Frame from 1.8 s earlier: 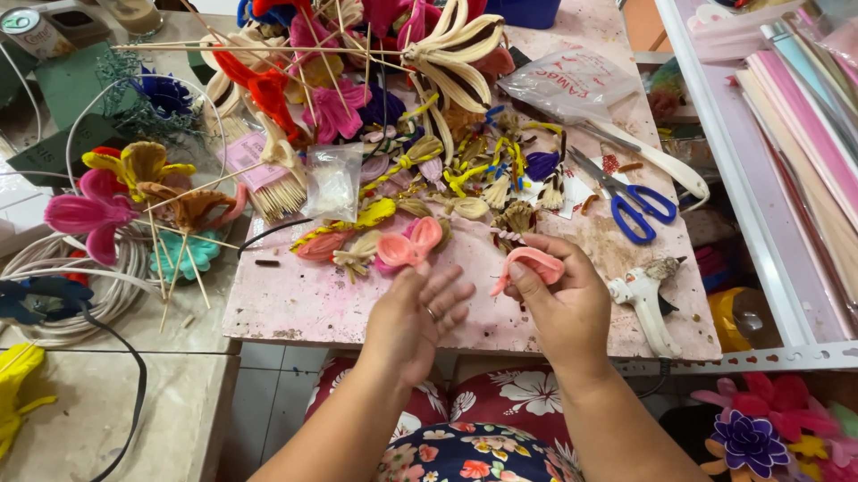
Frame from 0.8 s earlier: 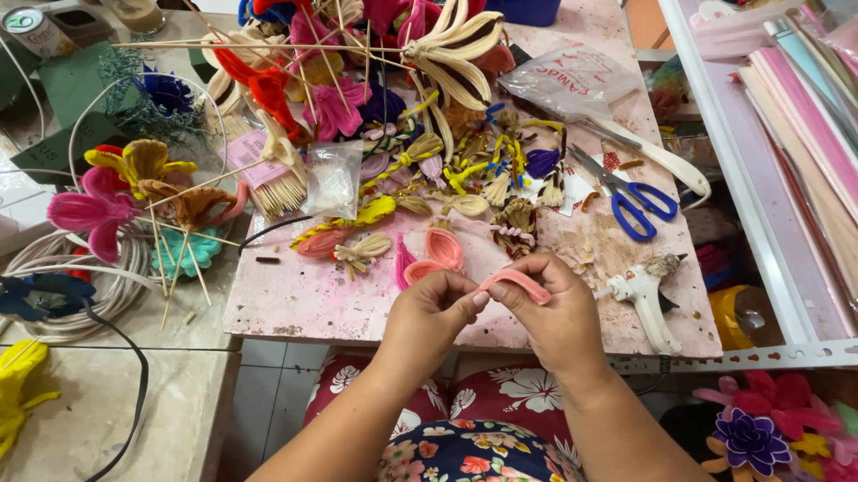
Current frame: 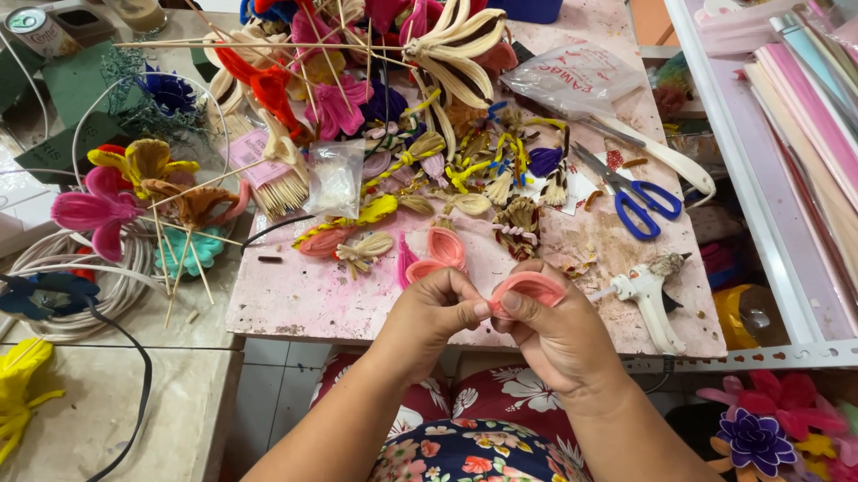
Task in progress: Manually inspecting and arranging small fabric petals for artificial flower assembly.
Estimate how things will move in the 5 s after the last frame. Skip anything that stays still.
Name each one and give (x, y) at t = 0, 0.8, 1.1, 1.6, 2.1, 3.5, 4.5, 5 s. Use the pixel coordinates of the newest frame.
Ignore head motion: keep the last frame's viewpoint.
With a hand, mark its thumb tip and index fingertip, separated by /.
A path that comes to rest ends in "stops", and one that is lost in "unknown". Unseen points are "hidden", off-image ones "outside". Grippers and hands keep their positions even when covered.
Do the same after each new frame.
coral pink fabric petal: (526, 291) (517, 259) (511, 254) (465, 243) (446, 245) (542, 307) (569, 338) (569, 354)
coral pink fabric petal: (422, 269) (422, 269) (422, 269) (422, 269) (408, 261) (467, 366) (482, 362) (488, 318)
coral pink fabric petal: (445, 248) (445, 248) (445, 248) (445, 248) (429, 240) (461, 301) (498, 310) (521, 282)
left hand: (495, 305)/(483, 302) (481, 291)/(481, 298) (497, 298)/(494, 304) (454, 303)/(450, 291) (438, 283)/(445, 279) (499, 353)/(489, 322) (496, 356)/(498, 338) (509, 351)/(499, 341)
right hand: (501, 296)/(509, 282) (501, 309)/(496, 272) (508, 295)/(504, 285) (466, 276)/(468, 274) (448, 275)/(451, 269) (508, 344)/(513, 319) (513, 355)/(521, 335) (512, 354)/(529, 331)

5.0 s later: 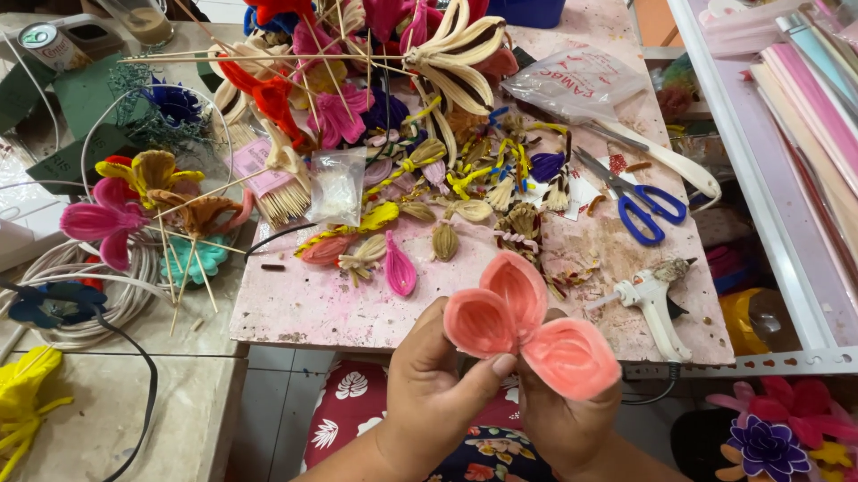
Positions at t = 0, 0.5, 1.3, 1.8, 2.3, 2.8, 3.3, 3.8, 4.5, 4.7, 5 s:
coral pink fabric petal: (570, 357) (582, 377) (590, 368) (594, 395) (580, 424) (563, 394) (573, 395) (547, 377) (542, 393) (549, 400) (555, 418)
coral pink fabric petal: (480, 323) (487, 328) (501, 377) (509, 401) (499, 424) (489, 401) (510, 409) (477, 382) (468, 378) (474, 397) (480, 421)
coral pink fabric petal: (515, 287) (532, 301) (516, 306) (528, 328) (528, 354) (494, 341) (518, 354) (488, 323) (494, 313) (493, 337) (494, 363)
left hand: (508, 355)/(498, 345) (513, 354)/(500, 350) (515, 360)/(501, 348) (515, 372)/(507, 359) (501, 378)/(506, 369) (499, 371)/(486, 367) (503, 375)/(496, 371) (479, 370)/(468, 354) (475, 366)/(476, 340) (480, 379)/(474, 368) (488, 399)/(472, 383)
right hand: (513, 358)/(530, 335) (532, 362)/(538, 357) (523, 358)/(519, 346) (515, 354)/(511, 344) (518, 389)/(531, 358) (513, 370)/(517, 351) (520, 373)/(538, 322) (510, 413)/(542, 333) (509, 408)/(528, 347) (513, 412)/(531, 353) (523, 432)/(523, 361)

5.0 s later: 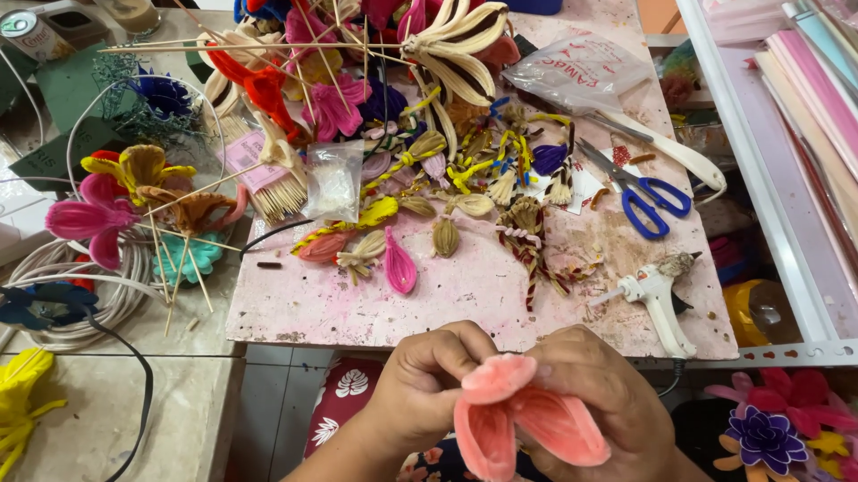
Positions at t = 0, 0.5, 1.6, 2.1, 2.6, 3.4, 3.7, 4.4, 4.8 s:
coral pink fabric petal: (559, 424) (549, 395) (558, 388) (546, 396) (507, 297) (457, 344) (488, 274) (531, 290) (536, 312)
coral pink fabric petal: (484, 436) (471, 429) (494, 431) (487, 443) (471, 344) (403, 366) (465, 309) (512, 333) (512, 348)
coral pink fabric petal: (499, 378) (477, 373) (496, 377) (487, 389) (458, 304) (408, 322) (456, 273) (497, 289) (493, 306)
left hand: (490, 405)/(473, 388) (474, 388)/(459, 382) (478, 390)/(475, 373) (478, 397)/(469, 382) (447, 332)/(445, 325) (430, 308)/(451, 353) (436, 301)/(426, 295) (474, 324)/(461, 312) (476, 339)/(460, 331)
right hand: (526, 439)/(525, 367) (560, 449)/(585, 348) (538, 430)/(553, 355) (534, 451)/(544, 364) (634, 438)/(599, 332) (640, 379)/(618, 327) (628, 377)/(608, 331) (530, 348)/(531, 333) (536, 355)/(555, 329)

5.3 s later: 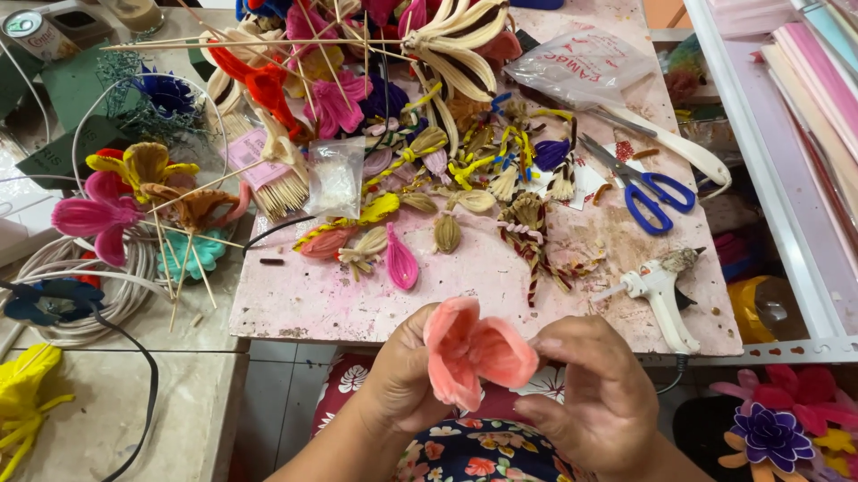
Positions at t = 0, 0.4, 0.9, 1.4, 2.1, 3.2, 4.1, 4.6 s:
coral pink fabric petal: (504, 352) (516, 331) (460, 246) (460, 246) (487, 259) (490, 291) (485, 291) (495, 298)
coral pink fabric petal: (454, 379) (462, 325) (400, 234) (413, 264) stops
coral pink fabric petal: (450, 328) (478, 288) (420, 223) (411, 233) stops
left hand: (448, 356)/(461, 336) (465, 332)/(455, 326) (412, 253)/(422, 255) (441, 300)/(446, 291) (450, 301)/(450, 282) (499, 316)/(496, 302) (493, 310)/(496, 311) (503, 316)/(509, 321)
right hand: (524, 406)/(555, 346) (521, 386)/(550, 303) (503, 321)/(528, 256) (470, 339)/(484, 275) (490, 277)/(490, 270) (497, 321)/(494, 334) (499, 326)/(498, 321) (505, 329)/(509, 317)

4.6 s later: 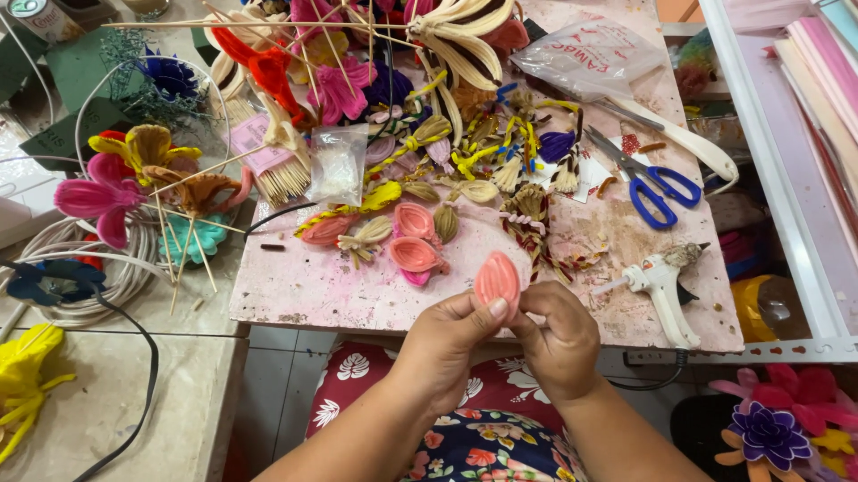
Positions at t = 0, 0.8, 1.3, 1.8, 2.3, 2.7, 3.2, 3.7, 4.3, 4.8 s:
coral pink fabric petal: (497, 285) (489, 279) (494, 282) (474, 271) (469, 258) stops
coral pink fabric petal: (414, 254) (414, 254) (414, 254) (421, 255) (428, 241) (466, 292) (474, 268) (484, 263) (490, 272) (504, 286)
left hand: (505, 305)/(510, 311) (492, 304)/(491, 303) (496, 309)/(495, 308) (405, 268)/(405, 250) (408, 265)/(409, 255) (447, 307)/(454, 292) (492, 294)/(472, 247) (495, 286)/(474, 227) (525, 299)/(506, 274) (536, 318)/(536, 292)
right hand: (507, 319)/(511, 307) (498, 305)/(495, 297) (505, 300)/(506, 306) (490, 279)/(486, 284) (503, 274)/(516, 234) (492, 290)/(489, 300) (495, 294)/(488, 311) (496, 307)/(485, 313) (505, 311)/(485, 305) (514, 331)/(497, 319)

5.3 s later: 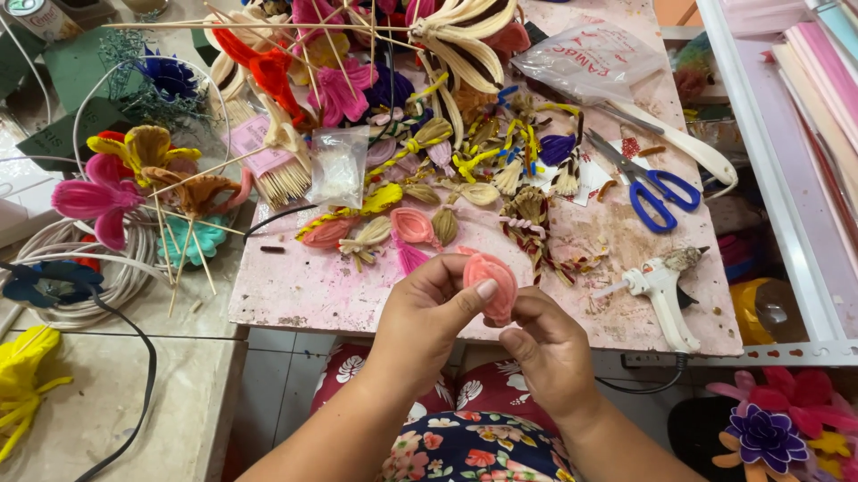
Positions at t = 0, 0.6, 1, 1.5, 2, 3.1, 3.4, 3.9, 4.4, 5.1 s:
coral pink fabric petal: (491, 285) (510, 285) (518, 294) (508, 282) (502, 239) (491, 255) (491, 255) hidden hidden hidden
coral pink fabric petal: (412, 225) (412, 225) (412, 225) (412, 225) (412, 225) (429, 217) (471, 269) (486, 264) (491, 254) (505, 267)
left hand: (493, 285)/(492, 280) (499, 284)/(492, 256) (502, 290)/(494, 261) (470, 286)/(479, 263) (421, 245)/(413, 208) (412, 215)/(415, 203) (453, 260)/(461, 253) (506, 306)/(477, 219) (504, 278)/(487, 229) (496, 267)/(498, 232)
right hand: (505, 331)/(493, 306) (500, 329)/(518, 303) (505, 329)/(509, 304) (500, 316)/(509, 295) (508, 268)/(516, 260) (513, 281)/(515, 269) (521, 274)/(478, 298) (500, 291)/(498, 304) (512, 297)/(512, 297) (523, 309)/(520, 306)

